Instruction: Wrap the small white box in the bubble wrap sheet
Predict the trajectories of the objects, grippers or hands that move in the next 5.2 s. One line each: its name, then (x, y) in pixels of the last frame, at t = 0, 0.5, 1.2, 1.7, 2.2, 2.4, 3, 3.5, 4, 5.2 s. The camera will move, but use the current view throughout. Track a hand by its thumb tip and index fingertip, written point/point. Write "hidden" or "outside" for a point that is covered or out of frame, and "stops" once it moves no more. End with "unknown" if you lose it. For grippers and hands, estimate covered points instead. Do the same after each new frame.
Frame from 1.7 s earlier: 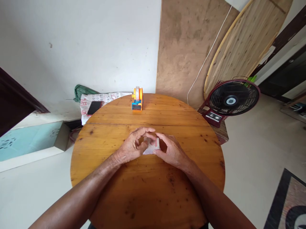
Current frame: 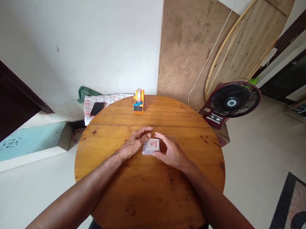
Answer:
left hand: (153, 135)/(153, 130) (154, 138)/(153, 133) (153, 137)/(152, 134) (152, 136)/(151, 133) (148, 133)/(147, 132) (150, 135)/(148, 132) (153, 139)/(150, 132) (149, 134)/(148, 133) (152, 138)/(151, 137) (154, 140)/(153, 140)
right hand: (156, 152)/(155, 134) (156, 150)/(155, 134) (155, 154)/(153, 142) (161, 144)/(159, 139) (166, 138)/(165, 140) (163, 144)/(162, 140) (157, 151)/(155, 138) (160, 146)/(158, 142) (157, 148)/(156, 146) (161, 143)/(158, 147)

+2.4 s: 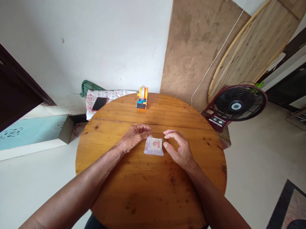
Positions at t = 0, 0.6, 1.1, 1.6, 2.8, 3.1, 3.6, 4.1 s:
left hand: (153, 134)/(151, 131) (156, 138)/(153, 131) (153, 133)/(151, 131) (155, 137)/(154, 136) (157, 139)/(156, 139) (158, 138)/(155, 138) (158, 139)/(154, 140) (158, 142)/(155, 143)
right hand: (166, 144)/(165, 139) (160, 150)/(158, 137) (164, 146)/(161, 141) (160, 147)/(159, 145) (164, 143)/(161, 146) (166, 139)/(163, 142) (158, 166)/(157, 137) (158, 157)/(155, 138)

